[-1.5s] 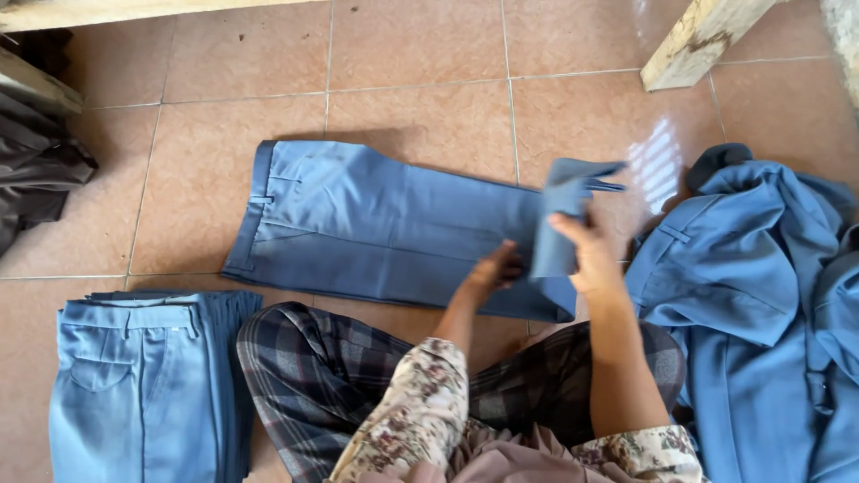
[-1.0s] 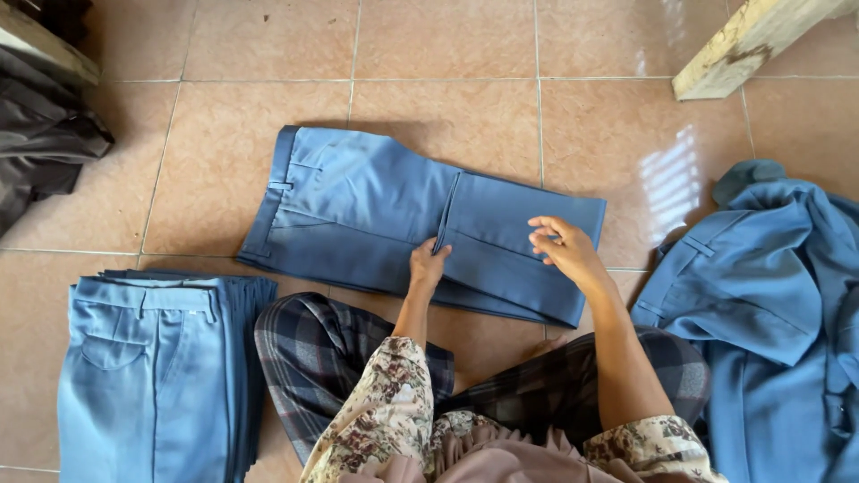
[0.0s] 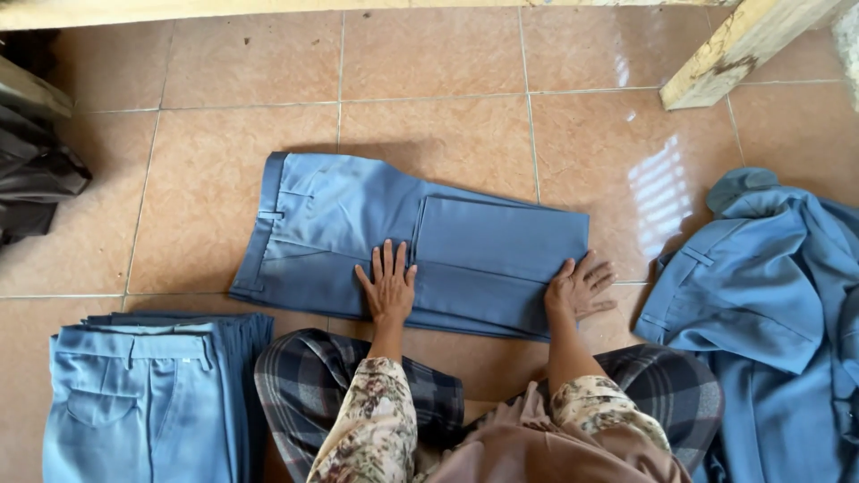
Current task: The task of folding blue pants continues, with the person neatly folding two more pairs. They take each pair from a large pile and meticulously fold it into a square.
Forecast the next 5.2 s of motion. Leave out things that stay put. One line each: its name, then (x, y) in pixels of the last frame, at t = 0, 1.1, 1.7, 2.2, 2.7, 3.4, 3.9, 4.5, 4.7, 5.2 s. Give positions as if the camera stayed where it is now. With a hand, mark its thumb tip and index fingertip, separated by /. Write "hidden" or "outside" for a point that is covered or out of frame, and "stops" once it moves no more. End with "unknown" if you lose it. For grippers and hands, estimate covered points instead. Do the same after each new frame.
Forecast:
blue pants: (409, 244) (417, 243) (476, 265) (461, 267) (457, 265) (449, 267) (372, 261) (454, 231) (465, 233) (462, 249)
left hand: (416, 266)/(403, 244) (435, 302)/(423, 273) (505, 316)/(497, 297) (382, 259)/(402, 262) (378, 287)/(370, 279) (399, 290)/(386, 287) (375, 242)/(346, 235) (381, 267)/(367, 261) (411, 290)/(393, 272) (402, 274)/(391, 279)
right hand: (569, 259)/(591, 250) (566, 273)/(592, 270) (604, 259)/(617, 237) (448, 272)/(463, 244) (510, 297)/(521, 271) (456, 364)/(471, 295) (476, 323)/(474, 306) (512, 294)/(534, 273) (545, 285)/(567, 263) (418, 348)/(416, 326)

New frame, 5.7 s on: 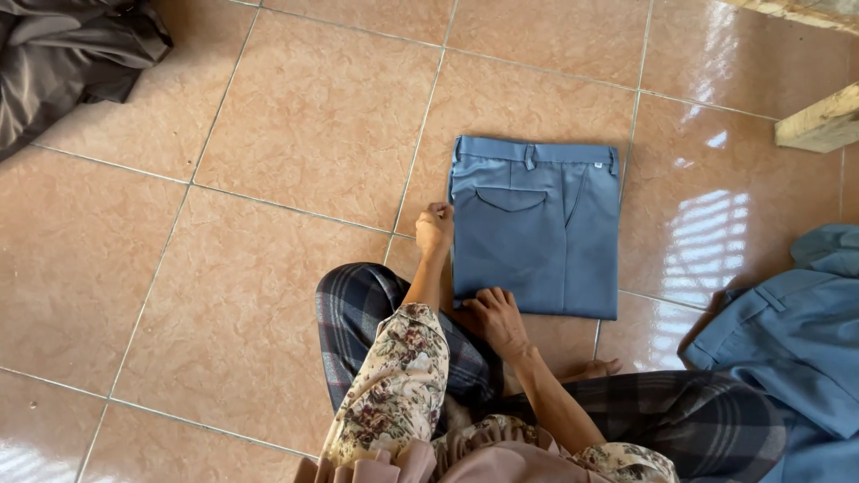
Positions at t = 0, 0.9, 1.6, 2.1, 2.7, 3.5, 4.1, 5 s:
blue pants: (534, 228) (531, 223) (533, 227) (534, 227) (526, 240) (472, 274) outside (73, 393)
left hand: (452, 208)/(446, 209) (447, 199)/(449, 176) (484, 229)/(468, 203) (495, 264)/(482, 239) (507, 283)/(485, 293) (427, 271)/(421, 254) (127, 400)/(109, 395) (303, 302)/(276, 282)
right hand: (466, 309)/(470, 310) (485, 283)/(480, 279) (577, 262)/(597, 248) (586, 279)/(606, 261) (556, 285)/(574, 283) (584, 203)/(587, 200) (264, 228)/(282, 190) (287, 291)/(282, 264)

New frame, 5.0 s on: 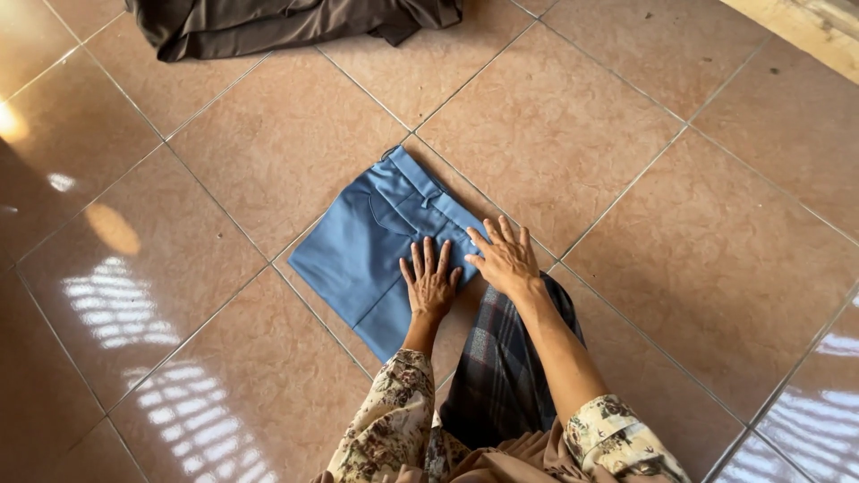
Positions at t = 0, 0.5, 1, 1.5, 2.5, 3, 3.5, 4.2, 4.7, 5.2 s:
blue pants: hidden hidden hidden hidden outside outside outside outside (838, 442) (806, 428)
left hand: (460, 271)/(447, 242) (528, 216)/(509, 192) (628, 252)/(609, 226) outside outside (774, 354)/(763, 349) (647, 319)/(657, 309) (654, 304)/(639, 300) (623, 311)/(606, 313) (601, 280)/(580, 283)
right hand: (468, 255)/(469, 231) (576, 237)/(591, 215) (671, 291)/(694, 276) outside outside outside outside outside (724, 350)/(732, 341) (642, 358)/(657, 337)

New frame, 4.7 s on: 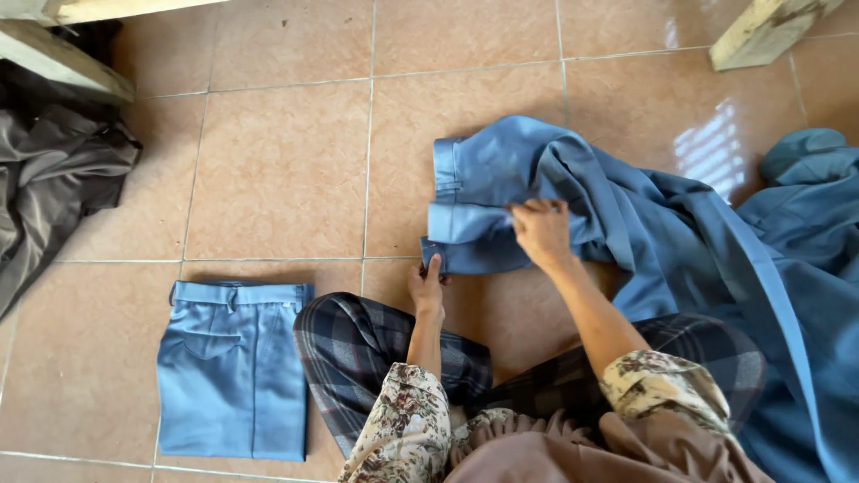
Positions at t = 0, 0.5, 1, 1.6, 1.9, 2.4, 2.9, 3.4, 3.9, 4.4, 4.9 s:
blue pants: (624, 221) (602, 230) (589, 227) (506, 227) (495, 223) (423, 215) (422, 212) (410, 217) (406, 214) (407, 215) (411, 222)
left hand: (436, 254)/(433, 263) (396, 249)/(396, 259) (433, 241)/(415, 255) (368, 238)/(358, 268) (432, 239)/(420, 263) (310, 237)/(303, 257) (376, 226)/(374, 244) (327, 230)/(327, 248) (325, 222)/(337, 224) (350, 226)/(354, 242) (340, 227)/(341, 246)
right hand: (513, 223)/(509, 213) (470, 278)/(467, 254) (507, 273)/(493, 246) (506, 275)/(484, 241) (519, 288)/(498, 242) (543, 250)/(533, 209) (586, 251)/(599, 218) (630, 207)/(635, 195) (598, 241)/(596, 230) (580, 243)/(575, 230) (657, 210)/(643, 204)

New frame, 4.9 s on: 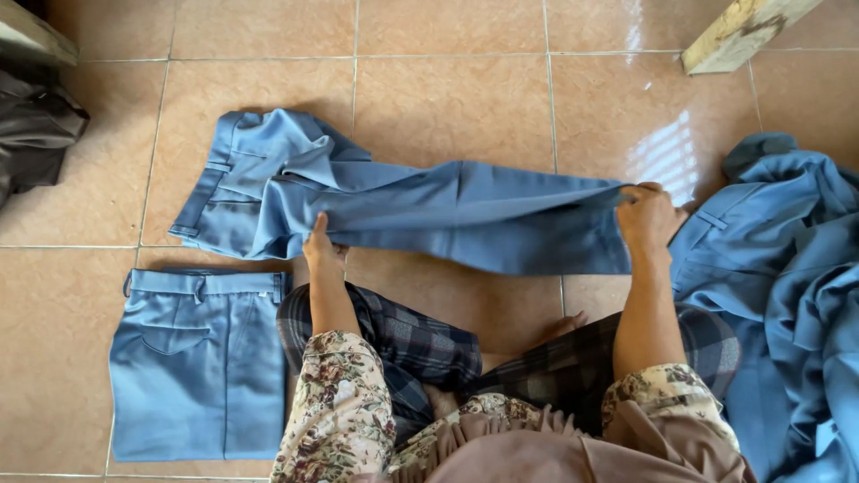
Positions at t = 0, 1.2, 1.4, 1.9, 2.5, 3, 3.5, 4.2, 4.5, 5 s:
blue pants: (396, 204) (397, 205) (400, 210) (398, 219) (394, 214) (394, 213) (397, 212) (380, 209) (377, 208) (372, 211)
left hand: (321, 207)/(320, 229) (360, 172)/(354, 179) (351, 204)/(338, 209) (368, 235)/(361, 234) (359, 231)/(342, 251) (363, 267)/(347, 258) (367, 241)/(325, 235) (409, 217)/(390, 195) (462, 235)/(447, 210) (441, 249)/(422, 221)
right hand: (633, 197)/(620, 192) (659, 171)/(650, 160) (662, 217)/(643, 205) (577, 256)/(579, 239) (594, 228)/(606, 215) (590, 222)/(619, 218) (590, 192)/(606, 187) (511, 214)/(513, 190) (487, 228)/(485, 202) (550, 220)/(579, 214)

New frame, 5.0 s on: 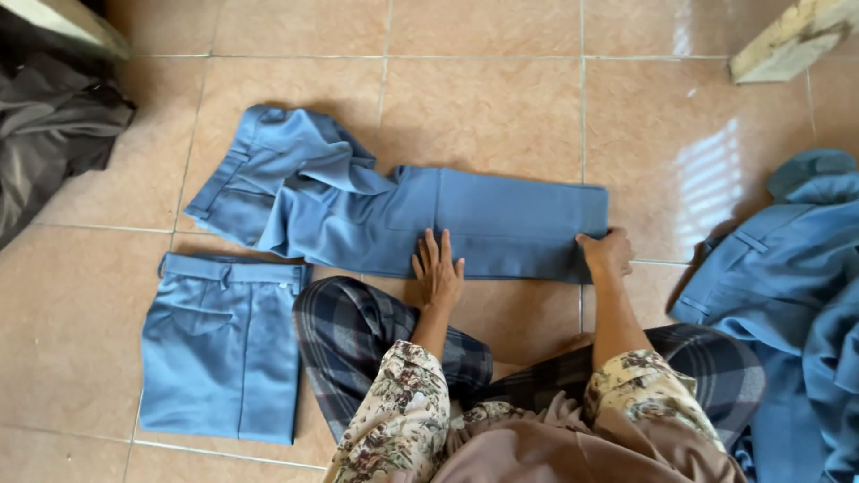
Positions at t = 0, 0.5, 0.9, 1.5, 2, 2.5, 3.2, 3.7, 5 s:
blue pants: (396, 217) (449, 221) (491, 228) (490, 235) (511, 231) (500, 231) (453, 220) (455, 216) (450, 222)
left hand: (462, 259)/(445, 230) (474, 256)/(470, 234) (505, 296)/(510, 278) (502, 301)/(500, 297) (549, 315)/(569, 283) (587, 286)/(596, 276) (460, 253)/(445, 243) (491, 250)/(486, 225) (472, 270)/(461, 242)
right hand: (577, 235)/(609, 232) (721, 235)/(733, 213) (777, 241)/(793, 246) (790, 245)/(802, 242) outside/(853, 230) (743, 216)/(738, 182) (586, 231)/(589, 215) (590, 245)/(609, 232) (603, 262)/(629, 261)

